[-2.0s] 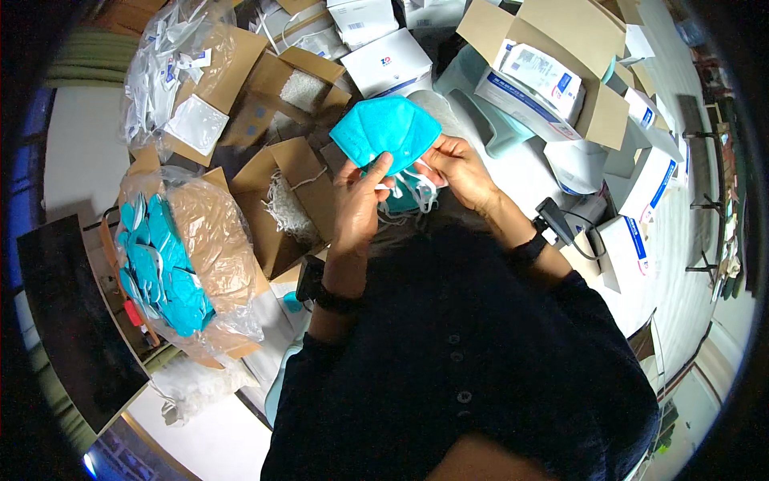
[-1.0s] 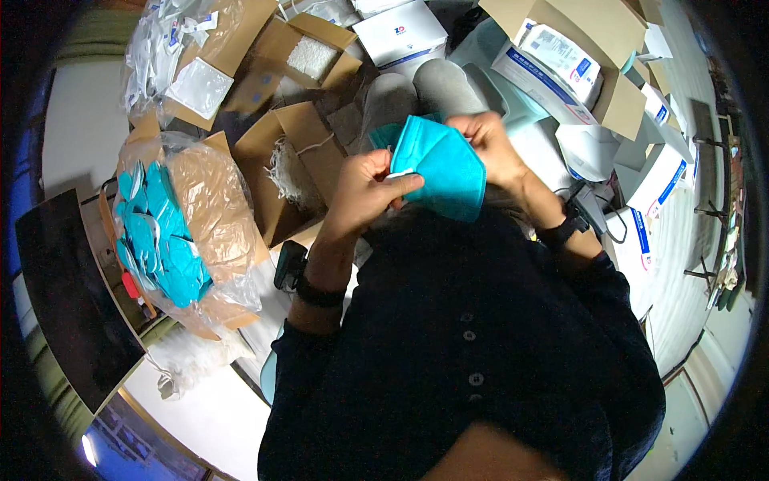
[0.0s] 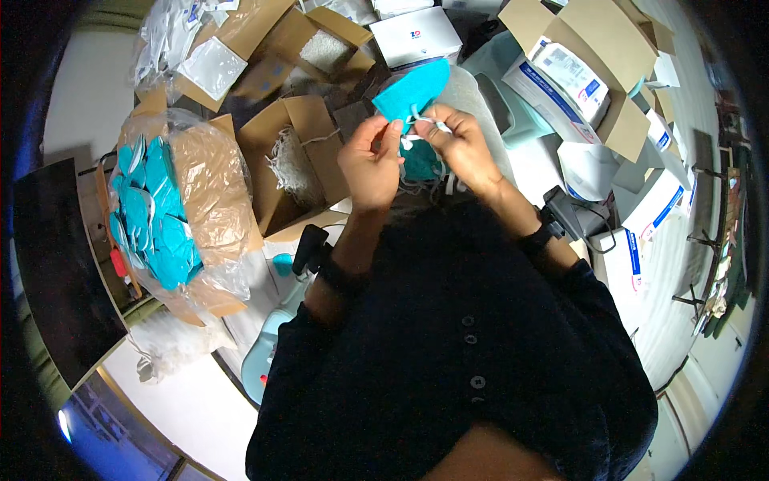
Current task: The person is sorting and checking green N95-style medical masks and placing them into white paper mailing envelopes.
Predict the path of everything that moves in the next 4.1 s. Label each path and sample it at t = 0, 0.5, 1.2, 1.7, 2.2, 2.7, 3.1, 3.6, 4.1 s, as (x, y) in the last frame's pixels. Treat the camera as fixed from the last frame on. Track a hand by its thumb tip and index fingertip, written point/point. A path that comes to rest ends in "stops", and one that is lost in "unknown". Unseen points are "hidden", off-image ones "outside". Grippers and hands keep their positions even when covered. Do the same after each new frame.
teal folded mask: (412, 91) (319, 113) (399, 219) (334, 198) (386, 209) (401, 214) (403, 219) (404, 226) (410, 229)
teal folded mask: (421, 160) (421, 160) (400, 143) (316, 102) (390, 107) (410, 114) (411, 142) (391, 138) (397, 152)
bunch of white elastic straps: (446, 144) (468, 145) (432, 158) (420, 179) (408, 144) (426, 154) (467, 129) (437, 155) hidden
left hand: (398, 124)/(396, 121) (288, 128)/(294, 129) (403, 161)/(390, 155) (312, 150)/(305, 143) (370, 148)/(362, 143) (399, 149)/(396, 143) (398, 165)/(394, 165) (410, 164)/(401, 148) (394, 136)/(408, 152)
right hand: (420, 126)/(422, 135) (455, 140)/(456, 149) (419, 162)/(424, 168) (425, 174)/(439, 163) (400, 157)/(404, 149) (414, 157)/(415, 160) (464, 116)/(458, 113) (424, 157)/(420, 147) (423, 170)/(415, 162)

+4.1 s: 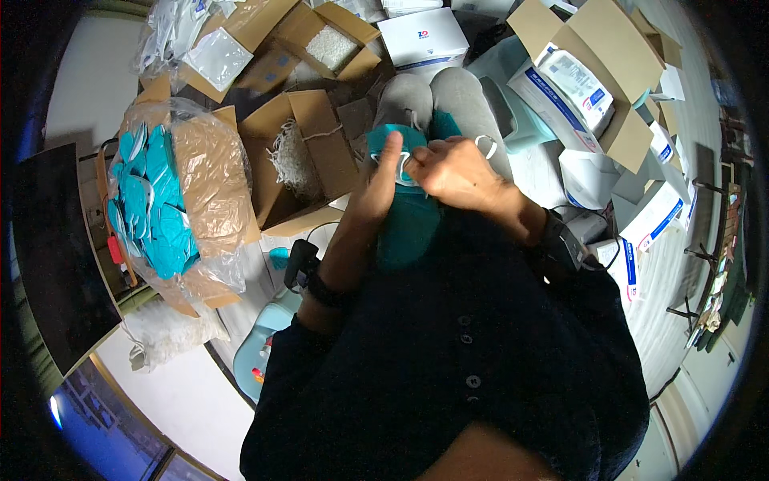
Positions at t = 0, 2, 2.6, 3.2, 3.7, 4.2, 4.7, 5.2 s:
teal folded mask: (408, 228) (354, 206) (385, 210) (403, 215) (374, 185) (393, 196) (321, 191) (348, 218)
teal folded mask: (399, 152) (421, 111) (403, 125) (409, 139) (361, 104) (377, 116) (319, 123) (374, 151)
teal folded mask: (446, 126) (446, 126) (446, 126) (446, 126) (446, 126) (446, 126) (446, 126) (421, 113)
bunch of white elastic straps: hidden (456, 110) (455, 124) (442, 125) (422, 139) (416, 145) (490, 171) (487, 148)
left hand: (397, 135)/(410, 152) (386, 140)/(393, 147) (386, 146)/(381, 147) (397, 158)/(393, 159) (348, 132)/(347, 129) (371, 137)/(370, 139) (299, 147)/(298, 143) (349, 160)/(357, 167)
right hand: (424, 170)/(416, 162) (439, 94)/(430, 109) (443, 108)/(441, 116) (443, 117)/(438, 108) (408, 136)/(413, 126) (398, 135)/(402, 145) (485, 146)/(497, 151) (469, 130)/(469, 130)

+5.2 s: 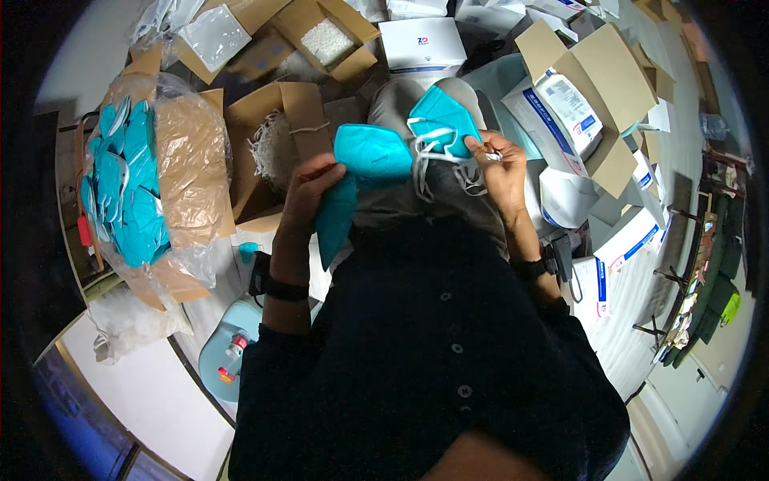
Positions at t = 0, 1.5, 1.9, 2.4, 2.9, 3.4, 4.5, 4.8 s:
teal folded mask: (335, 219) (380, 211) (382, 217) (380, 226) (367, 226) (400, 250) (396, 231) (397, 214)
teal folded mask: (373, 153) (374, 200) (378, 205) (367, 210) (348, 212) (396, 244) (394, 223) (397, 205)
teal folded mask: (443, 121) (447, 103) (485, 126) (479, 130) (469, 146) (475, 183) (440, 117) (441, 121)
bunch of white elastic straps: (483, 162) (489, 122) (459, 186) (464, 171) (454, 191) (479, 143) (460, 154) (454, 191)
left hand: (343, 159)/(350, 167) (395, 132)/(404, 141) (410, 140)/(410, 159) (397, 144)/(407, 163) (391, 149)/(396, 173) (420, 199)/(412, 205) (416, 151)/(412, 167) (402, 137)/(405, 143)
right hand: (468, 142)/(467, 142) (493, 103)/(489, 108) (441, 155)/(434, 159) (452, 132)/(441, 142) (425, 166)/(425, 162) (501, 132)/(498, 130) (421, 166)/(424, 170) (443, 179)/(445, 197)

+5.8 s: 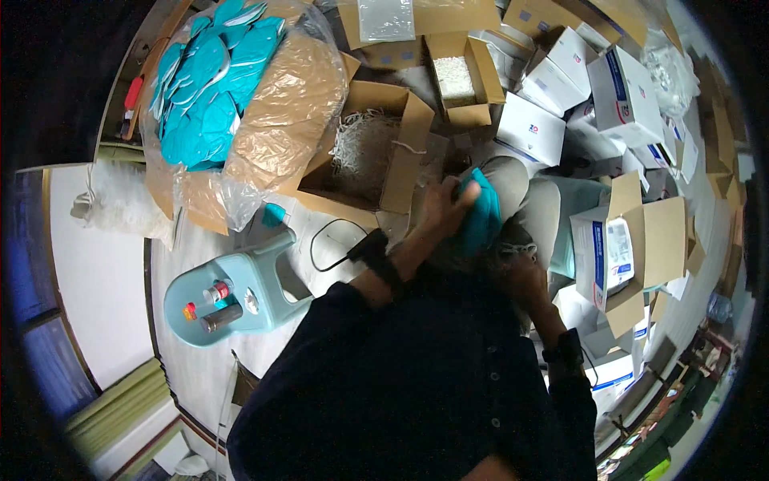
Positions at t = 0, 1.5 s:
left hand: (476, 194)/(458, 183) (249, 38)/(270, 35)
right hand: (506, 272)/(508, 258) (516, 238)/(513, 232)

